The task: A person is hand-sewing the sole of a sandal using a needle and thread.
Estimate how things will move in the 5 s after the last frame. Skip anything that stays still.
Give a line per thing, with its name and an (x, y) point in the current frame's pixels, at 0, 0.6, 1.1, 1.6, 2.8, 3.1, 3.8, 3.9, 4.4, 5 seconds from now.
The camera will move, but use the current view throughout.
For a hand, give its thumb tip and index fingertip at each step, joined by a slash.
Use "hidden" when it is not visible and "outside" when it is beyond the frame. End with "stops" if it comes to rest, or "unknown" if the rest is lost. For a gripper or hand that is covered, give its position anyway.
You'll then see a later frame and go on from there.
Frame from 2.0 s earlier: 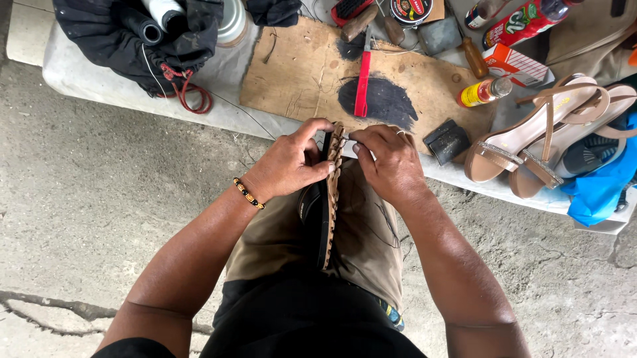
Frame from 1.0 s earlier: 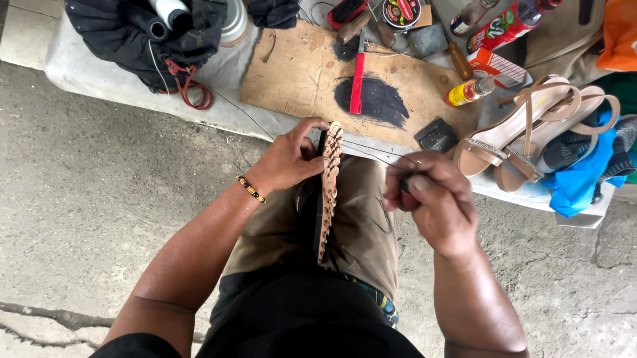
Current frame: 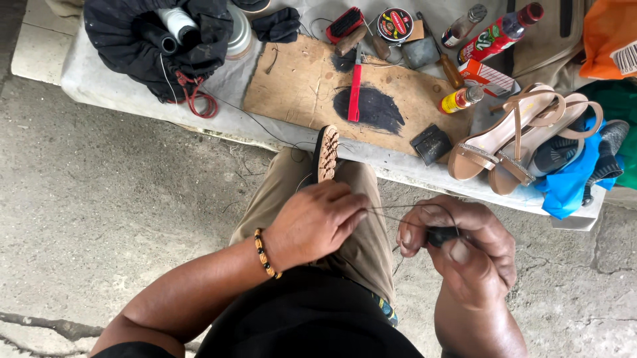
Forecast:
black flip-flop sandal with tan sole: (324, 177) (324, 177) (319, 190) (321, 189) (320, 193) (321, 194) (319, 196) (319, 196) (320, 196) (326, 195)
sewing awl with dark red handle: (438, 236) (391, 183) (351, 157) (350, 156) (357, 177) (353, 182) (346, 162) (346, 163) (349, 161) (359, 161)
thin black thread: (391, 209) (355, 160) (341, 142) (344, 147) (299, 141) (305, 142) (343, 129) stops
left hand: (366, 213)/(363, 207) (320, 180)/(333, 158) (310, 148)/(310, 134) (310, 139)/(304, 146) (286, 132)/(275, 117) (311, 148)/(309, 129) (321, 167)/(312, 149) (321, 167)/(312, 149) (320, 164)/(313, 147) (337, 165)/(330, 148)
right hand: (456, 245)/(431, 217) (378, 179)/(382, 167) (337, 153)/(338, 150) (335, 154)/(333, 150) (345, 175)/(348, 158) (352, 187)/(352, 185) (345, 168)/(345, 158) (344, 169)/(344, 158) (346, 166)/(345, 157) (359, 164)/(358, 157)

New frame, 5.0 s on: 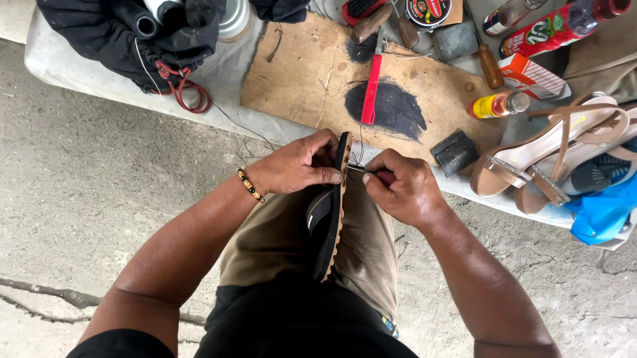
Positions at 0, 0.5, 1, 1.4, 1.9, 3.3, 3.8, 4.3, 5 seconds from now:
black flip-flop sandal with tan sole: (331, 207) (334, 206) (340, 205) (339, 211) (338, 210) (331, 210) (328, 211) (325, 230) (325, 228)
sewing awl with dark red handle: (371, 173) (370, 171) (370, 169) (361, 167) (362, 167) (369, 170) (396, 208) (415, 241) (391, 191)
thin black thread: (359, 145) (359, 145) (359, 145) (329, 166) (335, 163) (356, 160) (366, 169) (383, 201) (380, 175)
left hand: (346, 177)/(339, 156) (349, 175)/(338, 156) (350, 178)/(343, 157) (323, 167)/(326, 167) (329, 176)/(336, 159) (312, 158)/(332, 141) (336, 177)/(347, 136) (365, 184)/(373, 166) (379, 181)/(390, 176)
right hand: (371, 177)/(370, 169) (368, 176)/(367, 169) (362, 173)/(361, 162) (361, 171)/(360, 169) (350, 172)/(355, 172) (367, 173)/(363, 161) (397, 191)/(377, 185) (416, 246)/(397, 229) (370, 186)/(371, 183)

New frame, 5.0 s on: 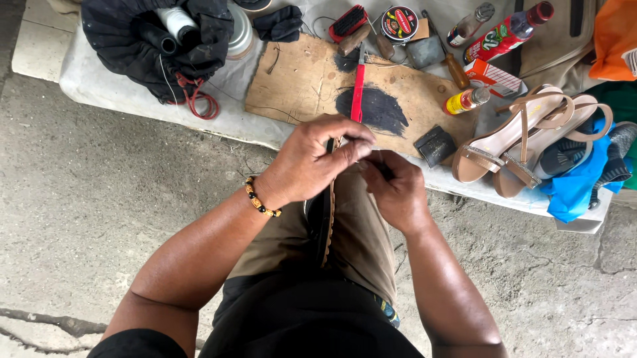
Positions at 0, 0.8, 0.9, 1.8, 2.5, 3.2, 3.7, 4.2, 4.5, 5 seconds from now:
sewing awl with dark red handle: (380, 169) (418, 177) (392, 173) (355, 168) (367, 164) (361, 170) (361, 168) (357, 165) (347, 163) (349, 161)
thin black thread: (369, 149) (364, 155) (362, 154) (320, 154) (314, 150) (277, 131) (277, 131) (277, 131) (277, 131) (316, 154)
left hand: (367, 146)/(376, 140) (294, 138)/(294, 122) (306, 143)/(309, 128) (318, 158)/(319, 149) (307, 145)/(298, 136) (326, 169)/(321, 152) (330, 169)/(327, 154) (337, 173)/(329, 157) (339, 174)/(331, 157) (306, 156)/(306, 154)
right hand: (362, 166)/(363, 164) (410, 166)/(416, 157) (382, 167)/(383, 160) (341, 161)/(349, 174) (355, 164)/(354, 158) (355, 174)/(356, 165) (363, 170)/(360, 162) (359, 166)/(358, 162) (351, 165)/(351, 160) (351, 167)/(352, 160)

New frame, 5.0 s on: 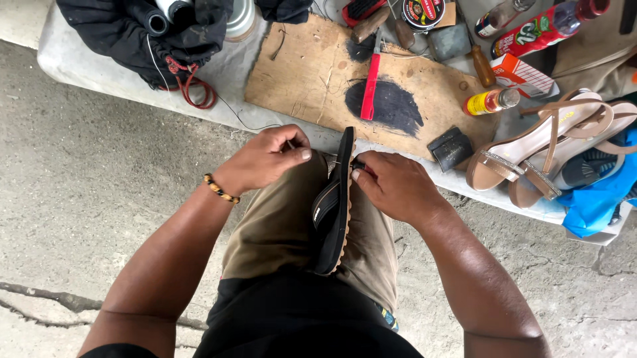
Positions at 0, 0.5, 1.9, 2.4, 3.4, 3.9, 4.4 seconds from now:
black flip-flop sandal with tan sole: (336, 203) (336, 204) (329, 201) (331, 203) (330, 222) stops
sewing awl with dark red handle: (357, 165) (357, 164) (368, 169) (368, 169) (400, 200) (403, 184) (445, 179)
thin black thread: (321, 154) (333, 162) (293, 134) (351, 164) (385, 161) (369, 165) (393, 159)
left hand: (310, 157)/(310, 154) (328, 165)/(335, 158) (257, 104)/(262, 87) (337, 176)/(339, 137) (372, 164)/(373, 162) (365, 166)/(377, 154) (379, 167)/(383, 165)
right hand: (359, 172)/(360, 164) (354, 167)/(358, 167) (360, 176)/(359, 164) (361, 175)/(361, 159) (387, 211)/(385, 199) (383, 175)/(381, 172) (425, 175)/(420, 159)

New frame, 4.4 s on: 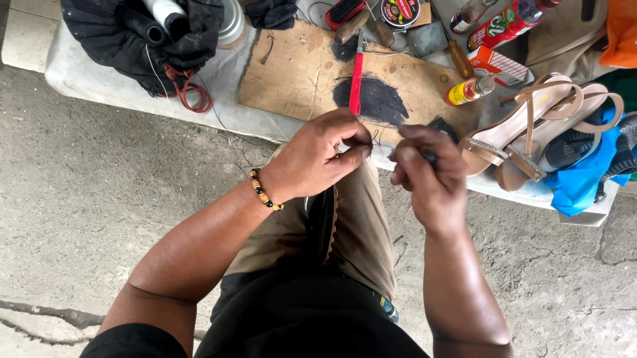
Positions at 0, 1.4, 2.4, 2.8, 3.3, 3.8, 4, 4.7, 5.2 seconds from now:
black flip-flop sandal with tan sole: (323, 206) (328, 193) (324, 192) (326, 193) (323, 193) (326, 192) (330, 194) stops
sewing awl with dark red handle: (427, 156) (358, 167) (369, 161) (361, 176) (361, 177) (363, 174) (369, 173) (361, 167) (353, 162)
thin black thread: (379, 142) (378, 145) (373, 143) (385, 141) (385, 141) (385, 141) (385, 141) (323, 159) (328, 161)
left hand: (366, 150)/(369, 147) (324, 155)/(317, 164) (310, 142)/(296, 126) (337, 179)/(320, 149) (334, 177)/(318, 155) (337, 177)/(326, 153) (344, 182)/(331, 158) (326, 167)/(319, 154) (324, 169)/(326, 155)
right hand: (409, 154)/(403, 139) (348, 162)/(350, 171) (362, 163)/(356, 153) (360, 175)/(353, 162) (352, 180)/(352, 168) (361, 175)/(361, 167) (363, 174)/(364, 168) (351, 168)/(352, 155) (349, 168)/(352, 161)

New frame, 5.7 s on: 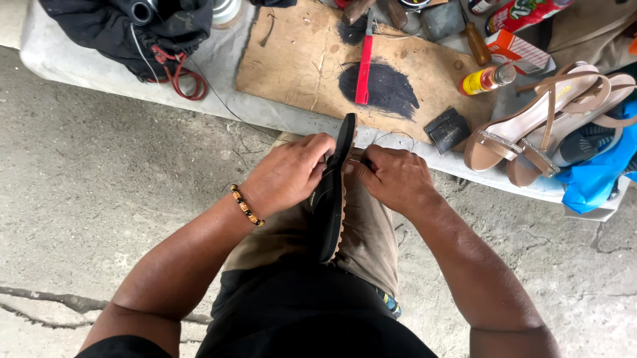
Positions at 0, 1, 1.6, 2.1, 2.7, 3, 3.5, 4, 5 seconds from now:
black flip-flop sandal with tan sole: (333, 190) (333, 190) (330, 187) (329, 210) (332, 253) (332, 253) (329, 190) stops
sewing awl with dark red handle: (364, 162) (368, 162) (421, 188) (466, 219) (413, 200) (403, 190) (388, 175) (360, 168) (378, 174)
thin black thread: (355, 152) (356, 154) (371, 159) (392, 173) (474, 172) (441, 161) (397, 127) (399, 136) (399, 136)
left hand: (323, 167)/(328, 154) (323, 158)/(338, 138) (336, 184)/(331, 135) (357, 168)/(366, 146) (475, 205)/(481, 194) (441, 191)/(486, 163) (328, 152)/(327, 142) (306, 145)/(294, 164) (340, 174)/(319, 149)
right hand: (347, 166)/(368, 168) (365, 165)/(365, 151) (408, 197)/(393, 179) (443, 232)/(439, 200) (390, 200)/(408, 211) (432, 208)/(436, 203) (382, 175)/(377, 150) (349, 165)/(352, 170) (373, 175)/(365, 168)

